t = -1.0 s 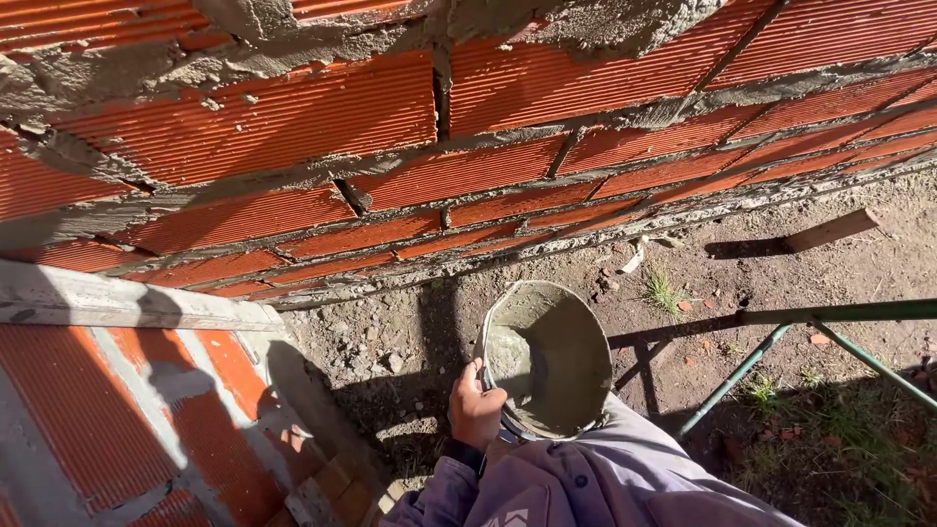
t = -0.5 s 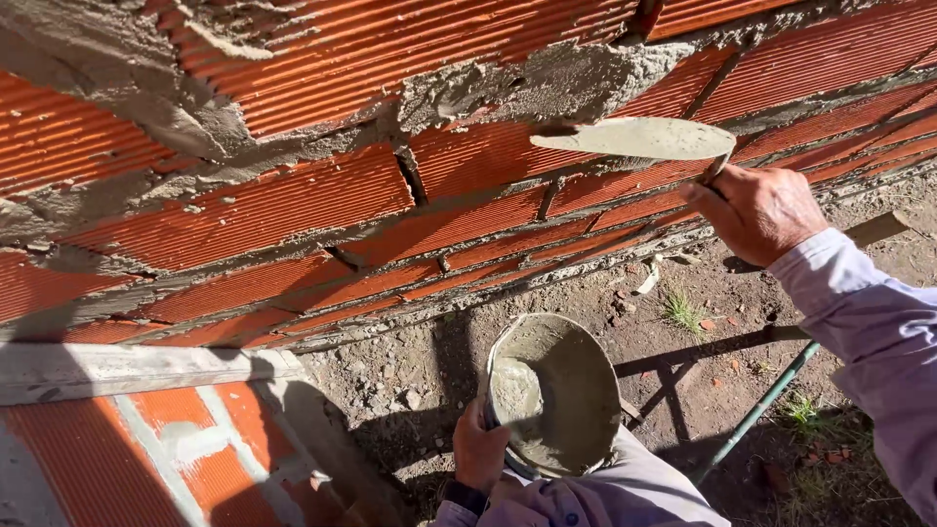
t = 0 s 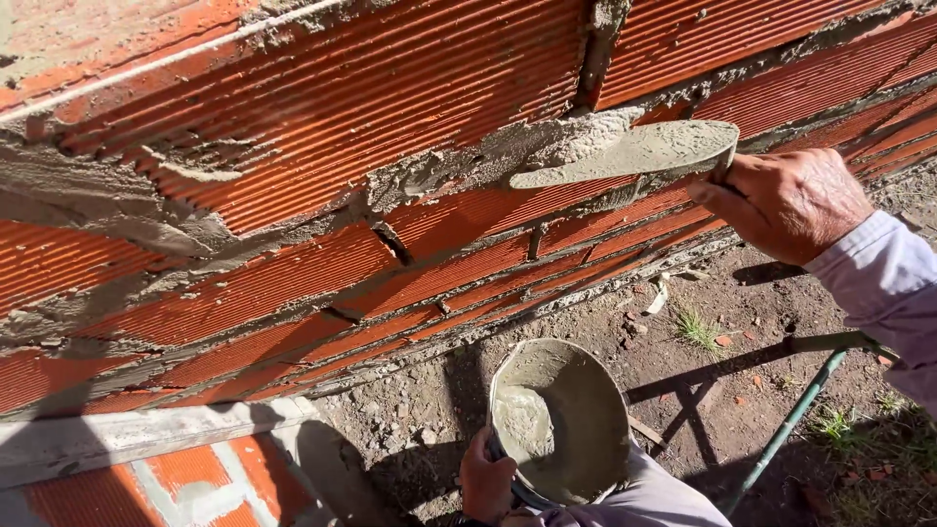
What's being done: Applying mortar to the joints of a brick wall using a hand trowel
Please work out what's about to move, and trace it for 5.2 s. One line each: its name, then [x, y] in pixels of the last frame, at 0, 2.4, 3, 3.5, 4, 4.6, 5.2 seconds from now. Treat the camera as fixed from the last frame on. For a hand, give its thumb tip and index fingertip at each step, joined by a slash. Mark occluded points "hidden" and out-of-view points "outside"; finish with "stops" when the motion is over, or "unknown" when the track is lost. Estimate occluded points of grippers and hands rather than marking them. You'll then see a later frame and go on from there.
mortar bucket: [559, 422] hidden [564, 422] [559, 429] [563, 413] [567, 404] [568, 406]
steel hand trowel: [651, 152] [700, 107] [603, 382] [615, 183] [792, 99] outside [706, 44]
right hand: [698, 191]/[729, 200] [678, 202]/[685, 242] [630, 427]/[656, 443] [652, 245]/[660, 248] [803, 168]/[816, 177] [776, 132]/[795, 182] [722, 153]/[742, 212]

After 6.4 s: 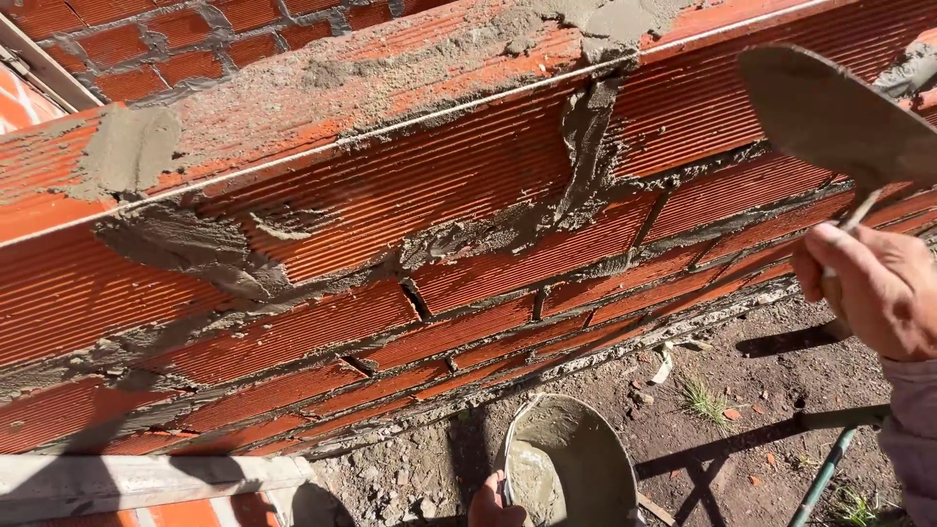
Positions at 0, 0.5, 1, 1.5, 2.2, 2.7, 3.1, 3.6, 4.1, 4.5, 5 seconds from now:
mortar bucket: [568, 465] [568, 476] [572, 485] [570, 486] [591, 473] [594, 478] [594, 484] [579, 489] [556, 498] [546, 513] [536, 516]
steel hand trowel: [837, 129] [729, 136] [566, 345] [473, 296] [706, 171] [582, 208] [587, 356] [591, 477] [631, 429] outside [555, 468]
left hand: [514, 511]/[499, 473] [518, 518]/[508, 481] [524, 523]/[513, 515] outside/[519, 487] [538, 503]/[521, 462] [546, 506]/[527, 462] [540, 505]/[533, 467] [527, 522]/[518, 504] outside/[504, 500] outside/[498, 517] outside
right hand: [821, 223]/[813, 291] [743, 206]/[767, 274] [642, 356]/[652, 354] [539, 307]/[545, 314] [797, 190]/[808, 194] [686, 211]/[720, 212] unknown

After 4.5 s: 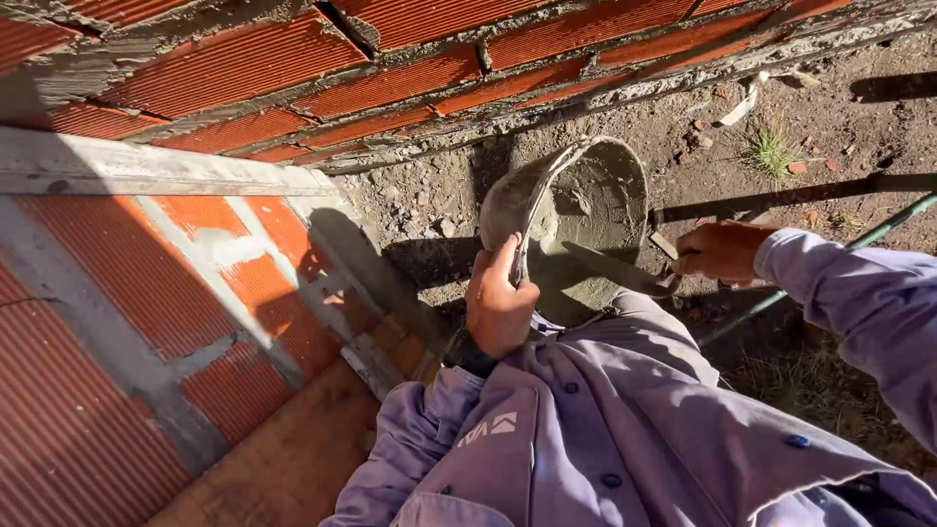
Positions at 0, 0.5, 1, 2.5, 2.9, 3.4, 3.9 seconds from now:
mortar bucket: [571, 231] [559, 234] [528, 240] [518, 239] [523, 230] [536, 215] [553, 204]
steel hand trowel: [622, 272] [590, 188] [567, 199] [484, 49] outside outside outside
left hand: [522, 285]/[514, 231] [516, 295]/[508, 241] [477, 298]/[463, 249] [481, 297]/[461, 252] [471, 289]/[468, 258] [486, 256]/[465, 233] [499, 245]/[484, 212]
right hand: [680, 263]/[685, 268] [628, 174]/[630, 165] [612, 198]/[633, 178] [523, 113]/[549, 131] [596, 12]/[611, 63] outside [833, 37]/[825, 71]

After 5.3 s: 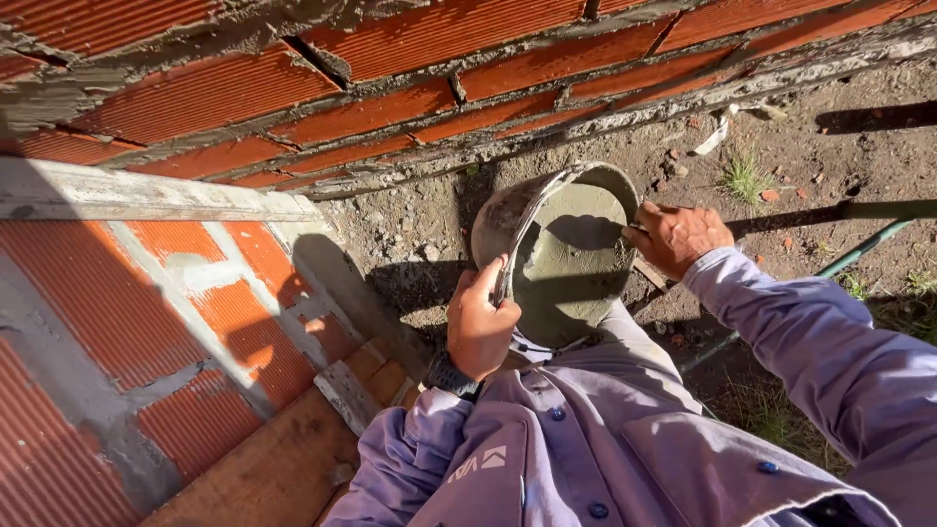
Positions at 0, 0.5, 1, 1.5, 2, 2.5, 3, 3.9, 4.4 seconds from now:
mortar bucket: [561, 253] [555, 260] [561, 250] [566, 245] [565, 248] [570, 236] [529, 257] [492, 277] [517, 269]
steel hand trowel: [589, 233] [690, 173] [692, 67] outside outside outside [501, 22] [622, 98] [586, 134]
left hand: [503, 305]/[501, 257] [503, 286]/[490, 250] [490, 288]/[486, 252] [506, 281]/[510, 255] [502, 280]/[485, 248] [506, 267]/[503, 231] [475, 300]/[477, 291] [450, 326]/[450, 321] [458, 315]/[466, 279]
right hand: [626, 224]/[648, 227] [787, 139]/[801, 137] [777, 123]/[821, 168] outside outside/[850, 5] [793, 17]/[834, 43] [515, 79]/[542, 124] [588, 177]/[596, 212] [606, 206]/[637, 224]

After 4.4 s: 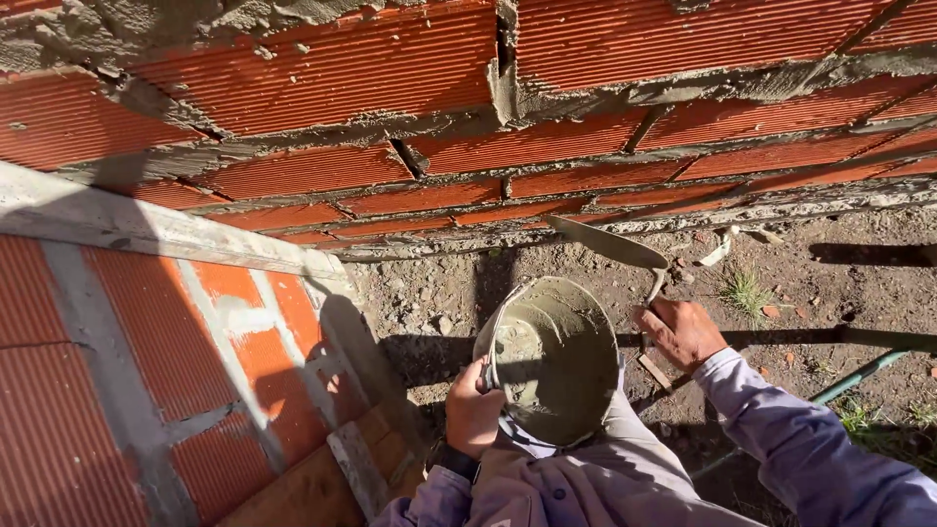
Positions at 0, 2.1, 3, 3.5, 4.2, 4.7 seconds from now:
mortar bucket: [550, 360] [623, 344] [629, 347] [616, 343] [601, 344] [590, 338]
steel hand trowel: [622, 249] [843, 255] [621, 333] [604, 377] [534, 193] [389, 114]
left hand: [492, 397]/[500, 363] [560, 355]/[553, 345] [578, 336]/[579, 327] [558, 347]/[566, 328] [540, 364]/[535, 353] [533, 356]/[527, 320]
right hand: [637, 312]/[664, 332] [880, 311]/[874, 315] [658, 382]/[658, 368] [652, 406]/[657, 404] [637, 243]/[637, 241] [489, 94]/[518, 66]

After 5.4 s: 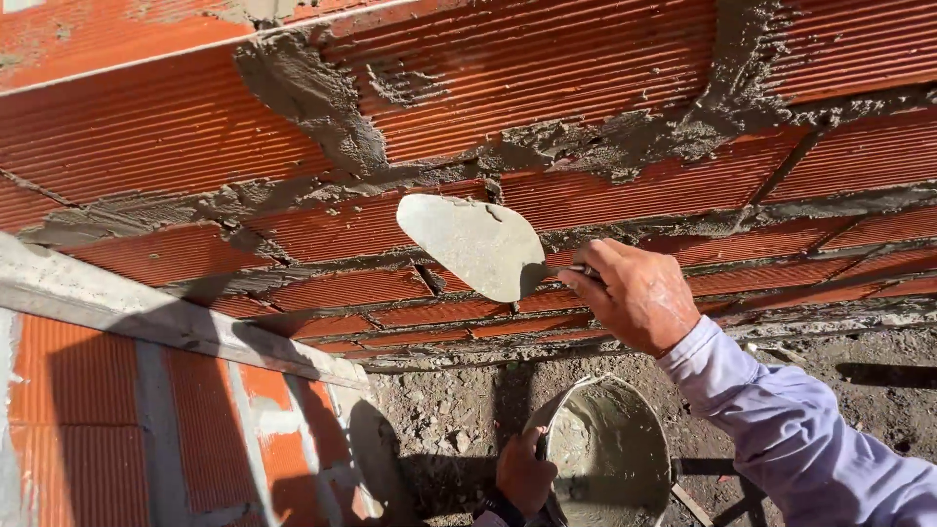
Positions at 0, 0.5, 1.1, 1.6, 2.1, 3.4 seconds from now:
mortar bucket: [603, 454] [612, 450] [611, 448] [643, 445] [648, 450] [592, 463]
steel hand trowel: [486, 249] [592, 200] [776, 149] [648, 466] [723, 461] [644, 380]
left hand: [541, 469]/[540, 442] [550, 465]/[554, 427] [554, 451]/[561, 411] [584, 425]/[593, 394] [598, 430]/[610, 407] [530, 468]/[532, 448]
right hand: [560, 272]/[584, 260] [665, 243]/[668, 244] [853, 212]/[867, 210] [670, 500]/outside outside [620, 446]/[624, 465]

